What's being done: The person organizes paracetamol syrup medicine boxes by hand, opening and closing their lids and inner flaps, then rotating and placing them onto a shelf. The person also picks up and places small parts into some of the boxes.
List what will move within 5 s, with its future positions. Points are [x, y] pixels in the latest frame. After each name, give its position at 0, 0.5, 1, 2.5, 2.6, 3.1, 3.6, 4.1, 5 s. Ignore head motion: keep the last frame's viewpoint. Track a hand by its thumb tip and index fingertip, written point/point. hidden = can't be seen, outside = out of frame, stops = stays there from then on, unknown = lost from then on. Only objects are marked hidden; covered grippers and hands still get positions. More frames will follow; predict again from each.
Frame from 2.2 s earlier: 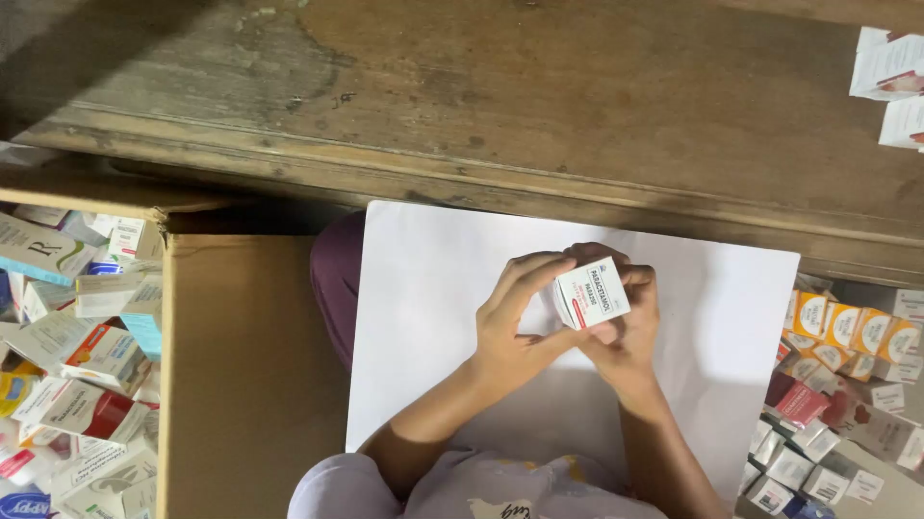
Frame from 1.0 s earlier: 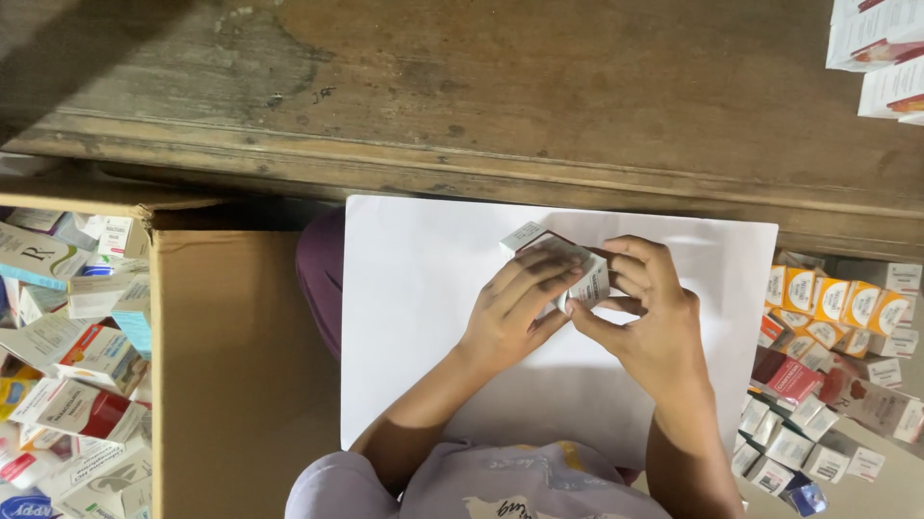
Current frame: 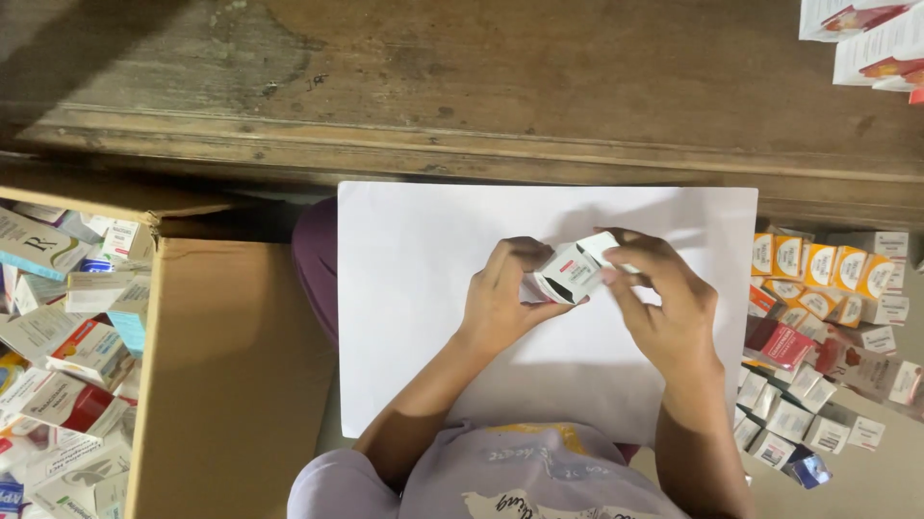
white and red paracetamol syrup box: [573, 272] [583, 295] [569, 295] [564, 290] [564, 290] [560, 294] [560, 298] [564, 297] [566, 291]
left hand: [578, 303]/[541, 260] [592, 342]/[557, 280] [571, 333]/[550, 268] [565, 326]/[537, 263] [564, 328]/[538, 266] [572, 340]/[564, 288] [567, 326]/[540, 273] [565, 323]/[535, 267] [565, 327]/[532, 263]
right hand: [602, 265]/[618, 247] [647, 241]/[640, 236] [611, 226]/[614, 221] [570, 340]/[611, 206] [571, 340]/[611, 206] [576, 334]/[610, 217] [567, 311]/[621, 253] [619, 292]/[675, 271] [626, 309]/[599, 250]

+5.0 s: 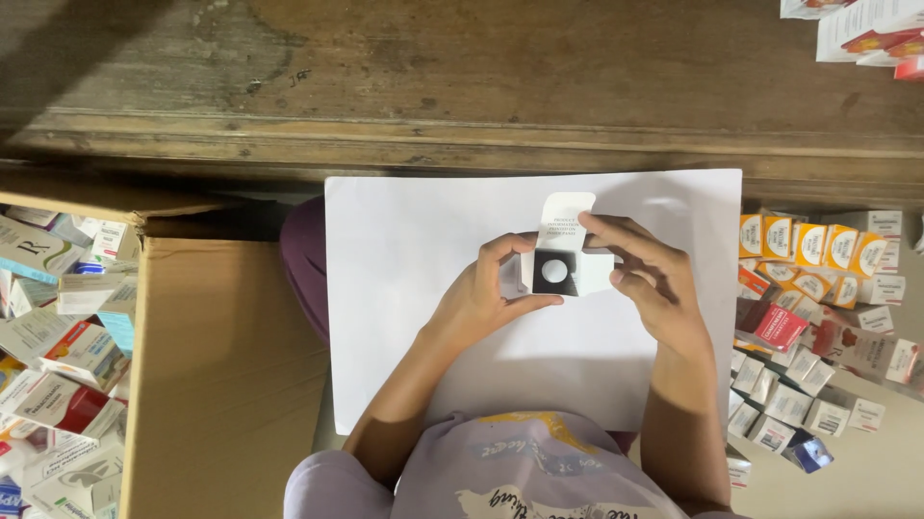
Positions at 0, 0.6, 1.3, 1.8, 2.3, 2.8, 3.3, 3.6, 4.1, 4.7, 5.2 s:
left hand: [558, 306]/[523, 243] [566, 317]/[535, 255] [564, 308]/[563, 277] [563, 312]/[542, 252] [575, 306]/[562, 243] [575, 307]/[564, 267] [571, 299]/[562, 263] [570, 297]/[556, 265] [567, 296]/[544, 237] [555, 282]/[552, 231] [559, 280]/[571, 250]
right hand: [616, 283]/[587, 225] [574, 283]/[597, 212] [615, 257]/[598, 246] [582, 285]/[581, 270] [593, 279]/[593, 265] [578, 304]/[591, 272] [572, 299]/[597, 265] [574, 297]/[595, 268] [574, 298]/[591, 271] [585, 293]/[613, 272] [583, 291]/[605, 268]

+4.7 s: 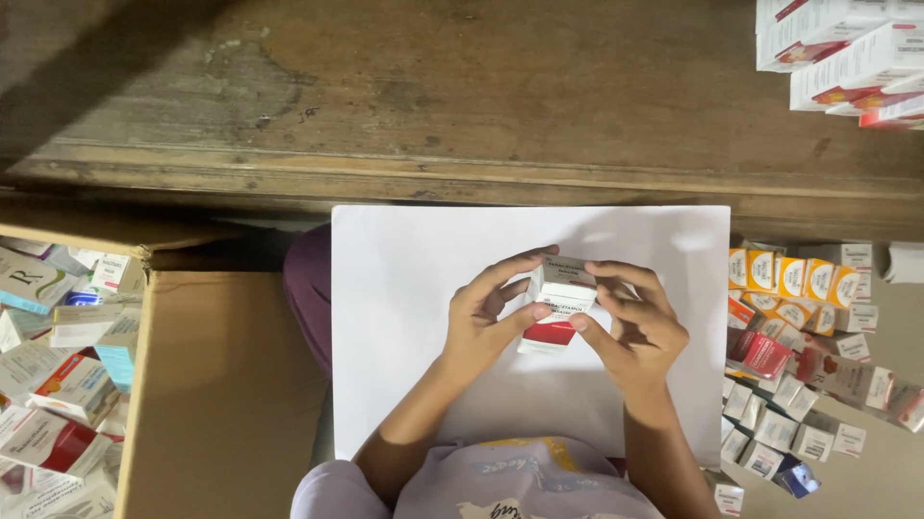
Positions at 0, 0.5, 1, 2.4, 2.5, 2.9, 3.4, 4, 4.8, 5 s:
white and red paracetamol syrup box: [557, 303] [558, 302] [560, 294] [551, 252] [553, 250] [547, 243] [566, 239] [559, 238] [584, 231] [621, 193]
left hand: [545, 309]/[540, 260] [549, 306]/[559, 278] [549, 300]/[561, 282] [550, 309]/[521, 246] [559, 313]/[521, 240] [522, 274]/[500, 211] [550, 303]/[543, 220] [530, 303]/[535, 228] [553, 289]/[548, 208] [590, 237]/[587, 150]
right hand: [574, 319]/[600, 298] [572, 316]/[592, 294] [574, 304]/[586, 288] [570, 274]/[567, 246] [571, 271]/[573, 242] [571, 277]/[577, 248] [581, 270]/[587, 226] [586, 262]/[581, 225] [579, 261]/[595, 216] [606, 233]/[635, 194]

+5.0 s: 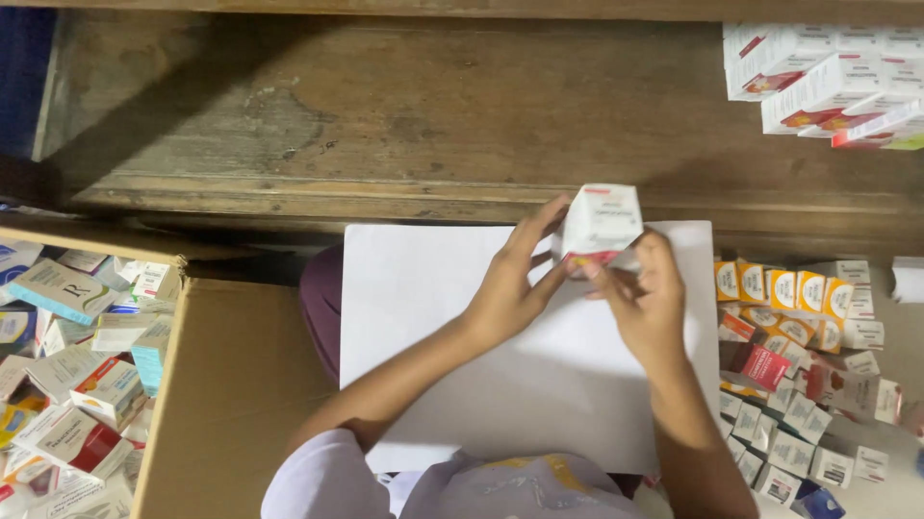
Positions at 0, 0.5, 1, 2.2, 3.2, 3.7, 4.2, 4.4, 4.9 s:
white and red paracetamol syrup box: [598, 228] [711, 144] [736, 92] [731, 128] hidden hidden hidden hidden hidden
left hand: [576, 267]/[565, 194] [674, 170]/[683, 118] [702, 128]/[705, 73] [728, 164]/[712, 97] [740, 472]/[762, 477] [735, 487]/[764, 480] [732, 497]/[770, 485] [736, 496]/[764, 477] [770, 473]/[780, 461]
right hand: [592, 265]/[615, 230] [694, 176]/[709, 158] [721, 125]/[740, 125] [703, 218]/[725, 192] outside outside outside outside outside

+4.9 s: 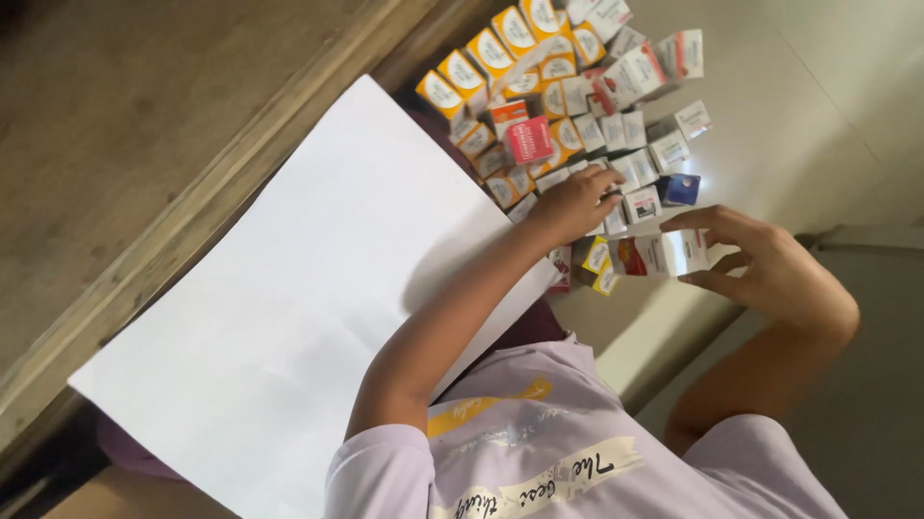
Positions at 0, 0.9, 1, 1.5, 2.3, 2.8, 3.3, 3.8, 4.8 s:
white and red paracetamol syrup box: [663, 254] [364, 263] [334, 286] [310, 298] [309, 284] [305, 286] [321, 293] [295, 276] [303, 290]
left hand: [619, 200]/[620, 181] [340, 250]/[384, 222] [316, 275]/[362, 241] [276, 310]/[285, 266] [284, 298]/[281, 263] [285, 297]/[278, 260] [288, 295]/[314, 257] [313, 299]/[289, 270] [283, 312]/[286, 267]
right hand: [688, 280]/[670, 220] [385, 235]/[339, 196] [341, 244]/[301, 217] [341, 252]/[326, 243] [341, 246]/[323, 236] [336, 252]/[317, 237] [342, 270]/[338, 255] [334, 265]/[324, 242] [351, 274]/[330, 248]

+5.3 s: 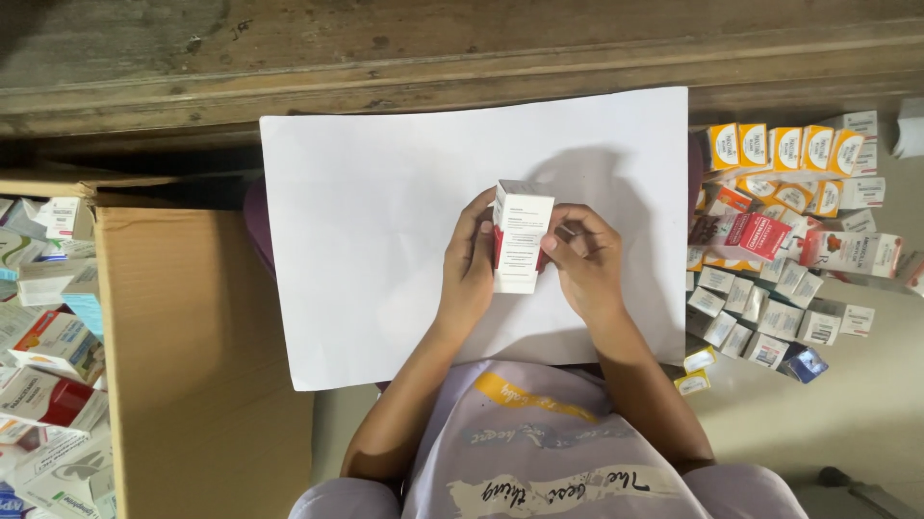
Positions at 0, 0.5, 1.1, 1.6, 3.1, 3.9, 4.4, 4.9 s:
white and red paracetamol syrup box: [521, 238] [517, 237] [523, 231] [539, 256] [523, 231] [529, 238] [509, 228] [510, 223]
left hand: [484, 224]/[500, 192] [484, 226]/[497, 193] [512, 240]/[495, 194] [539, 281]/[527, 228] [536, 260]/[501, 200] [536, 268]/[523, 222] [529, 268]/[525, 233] [530, 267]/[531, 231]
right hand: [547, 236]/[548, 219] [545, 237]/[541, 212] [536, 257]/[552, 214] [549, 272]/[563, 219] [508, 268]/[549, 223] [519, 251]/[545, 193] [522, 263]/[541, 192] [528, 259]/[549, 188]

